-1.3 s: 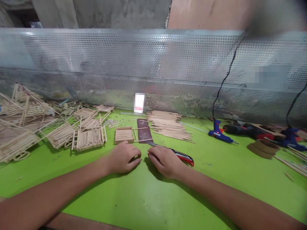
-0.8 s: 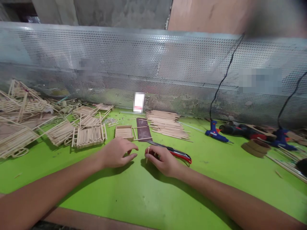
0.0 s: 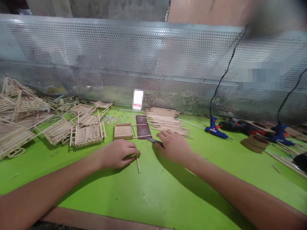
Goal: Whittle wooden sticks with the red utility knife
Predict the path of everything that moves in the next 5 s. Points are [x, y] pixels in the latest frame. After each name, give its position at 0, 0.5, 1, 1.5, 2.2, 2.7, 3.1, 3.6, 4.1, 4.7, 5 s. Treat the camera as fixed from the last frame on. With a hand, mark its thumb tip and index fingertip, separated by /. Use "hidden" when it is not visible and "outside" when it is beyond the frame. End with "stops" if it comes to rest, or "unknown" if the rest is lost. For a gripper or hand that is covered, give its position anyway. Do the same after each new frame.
red utility knife: [159, 144] [158, 141] [143, 164] [143, 166] [145, 167] [145, 167] [140, 169] stops
short wooden stick: [138, 164] [138, 162] [138, 162] [138, 162] [139, 162] [139, 161] [137, 161] [138, 165] [135, 158] stops
left hand: [135, 158]/[140, 156] [133, 150]/[137, 150] [137, 164]/[130, 164] [133, 169]/[127, 172] [137, 170]/[131, 172] [137, 169]/[130, 172] [133, 169]/[126, 173] [140, 176]/[141, 162] [137, 169]/[139, 163] [136, 166]/[134, 166] [135, 165]/[132, 167]
right hand: [156, 144]/[156, 140] [161, 143]/[163, 144] [148, 165]/[147, 165] [149, 167]/[151, 170] [155, 168]/[153, 171] [157, 167]/[153, 172] [149, 169]/[148, 172] [146, 170]/[144, 168] [147, 169]/[144, 169] [150, 169]/[147, 169] [152, 169]/[147, 171]

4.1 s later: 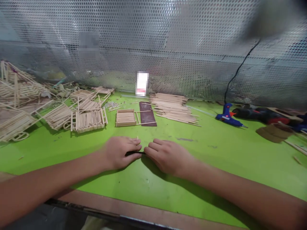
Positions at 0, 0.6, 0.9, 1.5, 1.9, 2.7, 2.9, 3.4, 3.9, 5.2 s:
red utility knife: [142, 153] [145, 153] [145, 153] [136, 152] [143, 152] [145, 152] [145, 152] [137, 152] [158, 136] [175, 135]
short wooden stick: [138, 144] [138, 144] [138, 145] [134, 145] [142, 151] [139, 144] [139, 144] [134, 145] [141, 134] [154, 138]
left hand: [141, 155]/[142, 149] [139, 152]/[137, 152] [138, 151]/[135, 153] [130, 151]/[127, 153] [142, 159]/[146, 146] [140, 152]/[144, 146] [140, 151]/[138, 151] [130, 150]/[126, 153] [142, 134]/[140, 137] [149, 151]/[148, 154]
right hand: [151, 155]/[147, 155] [154, 155]/[151, 156] [156, 155]/[151, 157] [146, 154]/[141, 155] [152, 155]/[149, 153] [154, 154]/[151, 154] [154, 154]/[152, 155] [144, 154]/[141, 154] [154, 136]/[150, 137] [152, 136]/[149, 140]

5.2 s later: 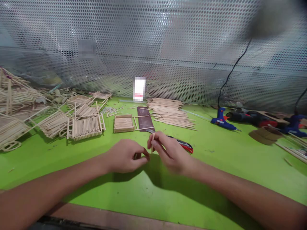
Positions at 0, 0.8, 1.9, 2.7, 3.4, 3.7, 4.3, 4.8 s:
short wooden stick: [153, 144] [146, 149] [147, 149] [146, 144] [145, 146] [147, 147] stops
left hand: [148, 158]/[147, 161] [142, 155]/[147, 152] [142, 152]/[148, 151] [143, 153]/[146, 152] [143, 150]/[146, 152] [145, 150]/[148, 151] [146, 151]/[147, 151] [146, 150]/[145, 151]
right hand: [150, 142]/[148, 147] [150, 151]/[151, 152] [150, 150]/[153, 151] [149, 148]/[149, 149] [147, 148]/[149, 149] [148, 149]/[151, 151] stops

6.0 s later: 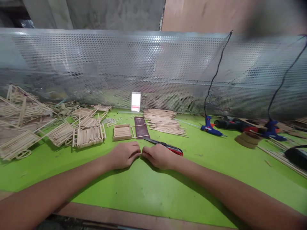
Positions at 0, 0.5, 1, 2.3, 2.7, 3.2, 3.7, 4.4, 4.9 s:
red utility knife: [164, 145] [164, 145] [164, 145] [141, 159] [138, 160] [139, 159] [139, 159] [141, 159] [135, 159]
short wooden stick: [141, 153] [145, 154] hidden [140, 160] [137, 161] [136, 160] [136, 159] [135, 157] [134, 156]
left hand: [141, 154]/[140, 156] [101, 126]/[95, 128] [107, 124]/[101, 129] [135, 156]/[138, 156] [129, 159]/[141, 157] [128, 159]/[140, 156] [128, 158]/[140, 157] [136, 161]/[132, 163] [131, 160]/[127, 163]
right hand: [143, 154]/[147, 155] [146, 153]/[151, 158] [145, 155]/[147, 157] [149, 163]/[150, 164] [149, 165]/[146, 163] [148, 164]/[145, 164] [148, 164]/[145, 163] [149, 164]/[146, 165] [144, 164]/[141, 164]

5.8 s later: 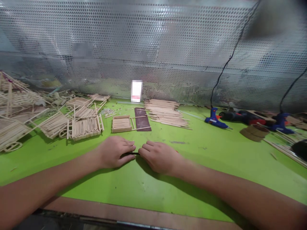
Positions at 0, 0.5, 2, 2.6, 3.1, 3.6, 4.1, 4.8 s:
red utility knife: [137, 153] [137, 153] [140, 156] [145, 158] [138, 157] [143, 148] [154, 133] [165, 143]
short wooden stick: [134, 147] [134, 147] [141, 151] [139, 149] [135, 150] [137, 142] [137, 146] [144, 149]
left hand: [135, 157]/[137, 151] [133, 152]/[130, 154] [142, 159]/[140, 157] [140, 158]/[141, 153] [130, 156]/[128, 158] [132, 147]/[142, 141] [138, 147]/[135, 150] [142, 152]/[147, 149]
right hand: [145, 157]/[142, 156] [146, 156]/[143, 158] [147, 161]/[144, 160] [157, 162]/[152, 163] [148, 160]/[144, 161] [149, 151]/[145, 151] [157, 134]/[156, 134] [144, 150]/[149, 158]

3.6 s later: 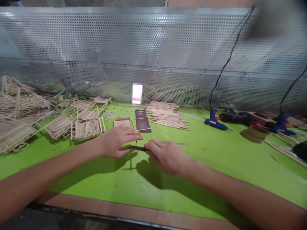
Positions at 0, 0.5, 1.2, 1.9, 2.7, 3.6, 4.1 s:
red utility knife: [142, 149] [153, 135] [164, 143] stops
short wooden stick: [137, 143] [136, 147] [143, 149] [142, 157] [140, 153] stops
left hand: [132, 147]/[141, 142] [138, 148]/[135, 151] [141, 153]/[146, 149] [138, 158]/[141, 158] [139, 158]/[139, 160] [139, 162]/[138, 162] [140, 157]/[142, 158]
right hand: [148, 152]/[145, 151] [156, 136]/[155, 135] [143, 151]/[148, 159] [147, 157]/[150, 160] [149, 157]/[149, 161] [150, 158]/[148, 159] [146, 156]/[149, 159]

